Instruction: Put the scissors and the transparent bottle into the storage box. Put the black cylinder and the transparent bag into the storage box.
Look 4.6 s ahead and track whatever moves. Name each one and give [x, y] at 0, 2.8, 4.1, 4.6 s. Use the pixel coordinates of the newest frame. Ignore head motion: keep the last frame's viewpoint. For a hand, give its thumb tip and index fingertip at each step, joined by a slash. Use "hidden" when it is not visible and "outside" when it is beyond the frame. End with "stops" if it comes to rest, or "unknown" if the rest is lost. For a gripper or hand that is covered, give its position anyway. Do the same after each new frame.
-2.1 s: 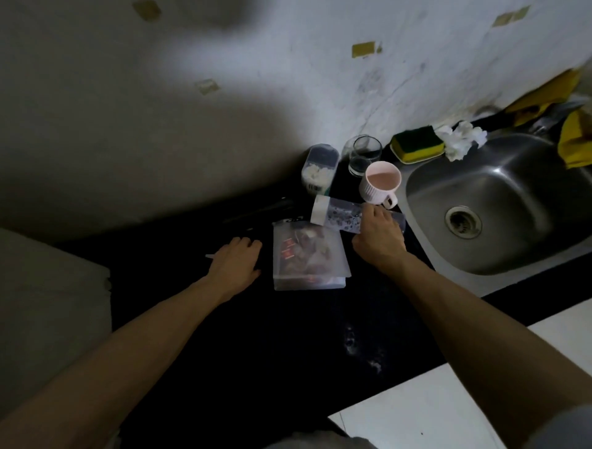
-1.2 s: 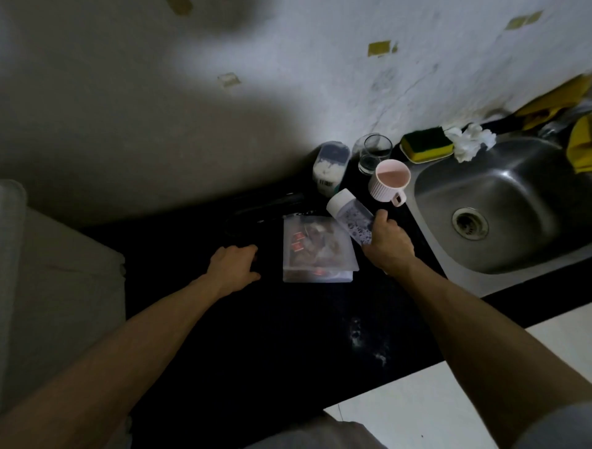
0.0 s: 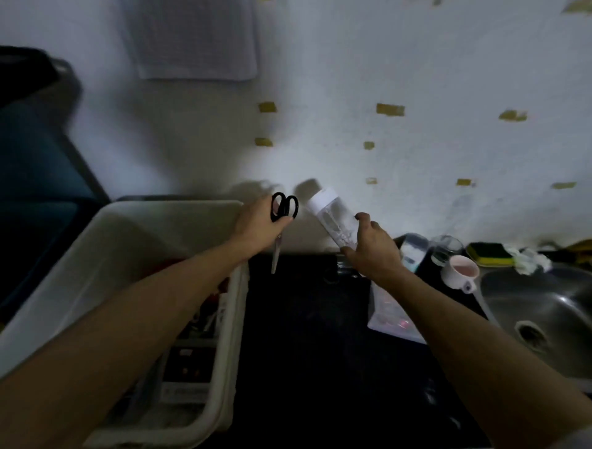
transparent bottle with white cap: [339, 223] [204, 285] [209, 280] [209, 280]
left hand: [291, 217]/[280, 213] [124, 325]/[130, 320] [336, 263]/[341, 234] [365, 271]/[366, 247]
right hand: [343, 247]/[358, 221] [197, 283]/[213, 281] [396, 291]/[408, 284] [422, 306]/[437, 315]

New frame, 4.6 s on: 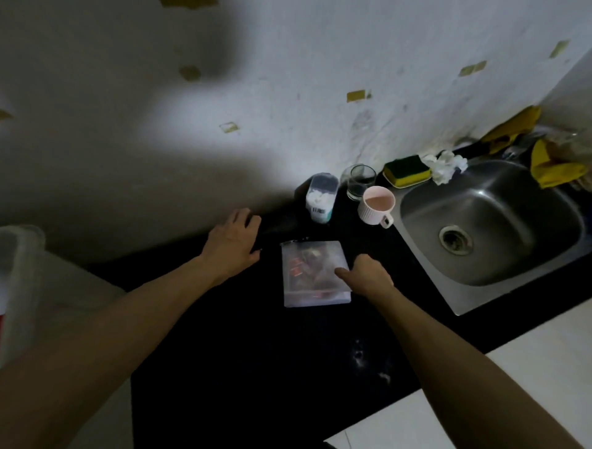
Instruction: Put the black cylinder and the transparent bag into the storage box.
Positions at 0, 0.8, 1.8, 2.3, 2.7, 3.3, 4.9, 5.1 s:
black cylinder: [275, 225] [277, 231] [251, 238] [130, 201] outside outside outside outside
transparent bag with small items: [314, 272] [315, 277] [334, 281] [229, 242] [8, 234] outside outside outside
left hand: [261, 251]/[256, 218] [274, 261]/[259, 230] [251, 267]/[223, 249] [121, 233]/[83, 225] outside outside outside outside
right hand: [336, 269]/[355, 271] [339, 271]/[349, 273] [356, 275]/[355, 276] [258, 230]/[263, 241] [33, 213]/[53, 226] outside outside/[10, 354] outside

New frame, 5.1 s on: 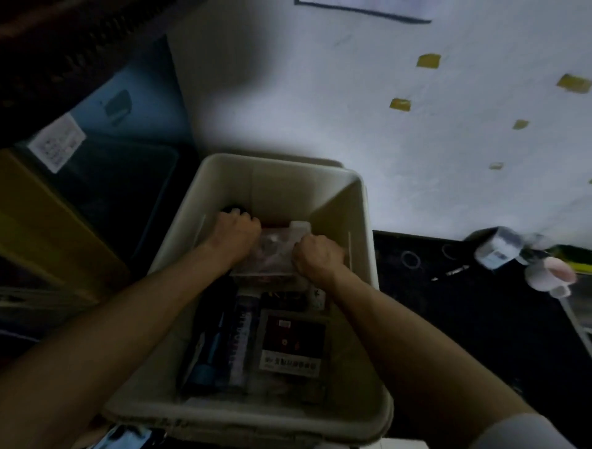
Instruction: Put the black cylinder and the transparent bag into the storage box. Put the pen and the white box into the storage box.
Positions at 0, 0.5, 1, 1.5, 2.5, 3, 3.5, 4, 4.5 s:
black and white pen: [451, 272] [451, 272] [451, 272] [451, 272] [451, 272] [452, 275] [444, 250] [436, 183] [323, 137]
white box with clear lid: [498, 248] [498, 248] [498, 248] [498, 248] [504, 244] [503, 243] [504, 252] [491, 199] [410, 140]
left hand: [255, 232]/[250, 224] [338, 191]/[332, 181] [454, 199]/[438, 190] [504, 248]/[484, 232] [451, 280]/[440, 267] [443, 278]/[436, 274] [438, 255]/[428, 252] [428, 197]/[415, 192] [311, 158]/[296, 160]
right hand: [301, 244]/[305, 249] [374, 196]/[371, 198] [528, 228]/[515, 227] [583, 276]/[577, 276] [497, 249]/[503, 233] [494, 254]/[494, 237] [512, 252]/[508, 237] [495, 207]/[492, 186] [402, 159]/[405, 124]

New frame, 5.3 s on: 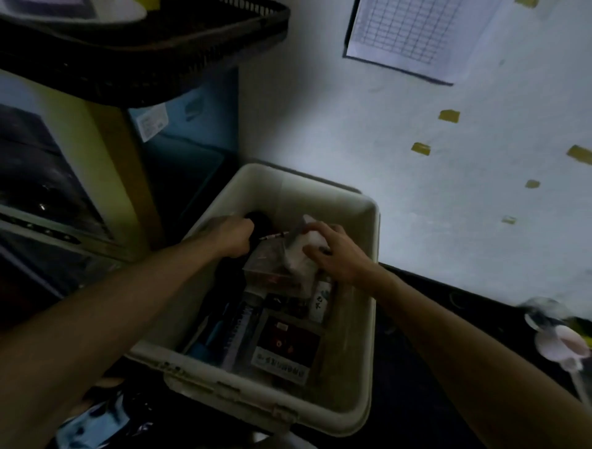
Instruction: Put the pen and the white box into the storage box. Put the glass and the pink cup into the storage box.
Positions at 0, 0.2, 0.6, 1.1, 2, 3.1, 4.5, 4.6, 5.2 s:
black and white pen: [270, 237] [269, 240] [274, 227] [283, 261] [289, 286] hidden hidden hidden hidden
white box with clear lid: [304, 248] [299, 259] [280, 278] [280, 361] stops
pink cup: [562, 345] [562, 345] [562, 345] [562, 345] [562, 345] [562, 345] [562, 345] [555, 343] [538, 340]
left hand: [243, 242]/[239, 237] [245, 243]/[242, 238] [256, 240]/[249, 248] [262, 270]/[255, 276] [269, 294]/[268, 294] [327, 240]/[314, 239] [553, 330]/[550, 307] [549, 325]/[551, 303] [565, 330]/[569, 305]
right hand: [303, 247]/[301, 226] [301, 251]/[294, 236] [290, 268]/[280, 251] [293, 325]/[284, 310] [301, 293]/[296, 279] [343, 242]/[344, 244] [584, 363]/outside [575, 354]/outside [554, 343]/[574, 331]

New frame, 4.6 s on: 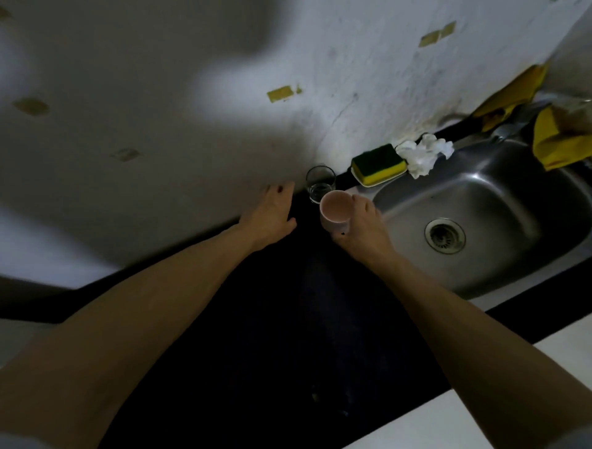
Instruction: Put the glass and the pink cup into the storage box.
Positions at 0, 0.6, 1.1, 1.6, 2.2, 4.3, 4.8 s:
clear drinking glass: [321, 183] [321, 184] [316, 194] [170, 205] outside hidden hidden
pink cup: [337, 211] [333, 207] [340, 222] [201, 237] outside outside outside
left hand: [294, 221]/[289, 188] [326, 199]/[325, 162] [318, 210]/[323, 178] [167, 236]/[161, 185] outside outside outside
right hand: [330, 232]/[352, 199] [323, 222]/[341, 189] [331, 238]/[349, 204] [193, 264]/[205, 207] outside outside outside

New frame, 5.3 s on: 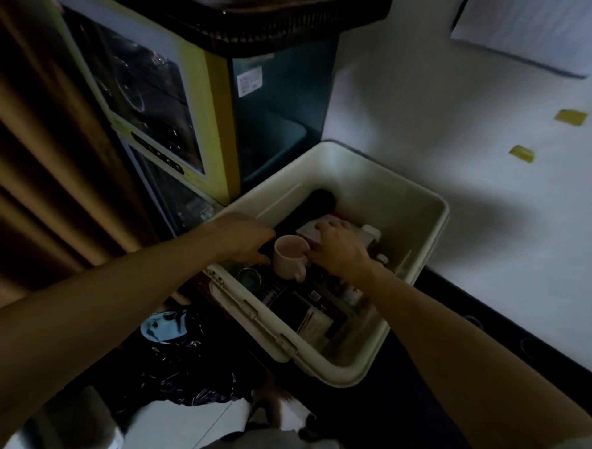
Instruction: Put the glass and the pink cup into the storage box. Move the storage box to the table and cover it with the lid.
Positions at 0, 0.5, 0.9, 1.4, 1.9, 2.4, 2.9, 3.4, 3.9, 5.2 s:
transparent bottle with white cap: [368, 236] [368, 236] [368, 236] [363, 255] [328, 304] [300, 324] [261, 384] outside outside outside
black cylinder: [303, 213] [303, 213] [303, 213] [303, 222] [275, 248] [245, 269] [187, 331] outside outside outside
transparent bag with small items: [333, 231] [333, 231] [333, 231] [338, 248] [308, 285] [273, 307] [222, 383] outside outside outside
white box with clear lid: [307, 321] [307, 321] [307, 321] [299, 340] [256, 395] outside outside outside hidden hidden
clear drinking glass: [248, 277] [248, 277] [248, 277] [247, 288] [204, 330] [156, 372] outside outside hidden hidden
pink cup: [291, 256] [291, 256] [293, 257] [292, 268] [257, 306] [217, 345] outside outside hidden hidden
white plastic storage box: [319, 259] [319, 259] [324, 246] [323, 258] [286, 296] [242, 330] [180, 432] outside outside outside
left hand: [270, 262]/[266, 247] [267, 264]/[242, 235] [265, 282]/[209, 284] [258, 320]/[228, 311] [188, 393]/[146, 358] outside/[72, 430] outside unknown
right hand: [307, 248]/[321, 226] [319, 250]/[327, 234] [317, 270]/[318, 248] [313, 287]/[311, 265] [341, 258]/[346, 225] [329, 257]/[331, 215] [259, 325]/[272, 291] outside outside outside

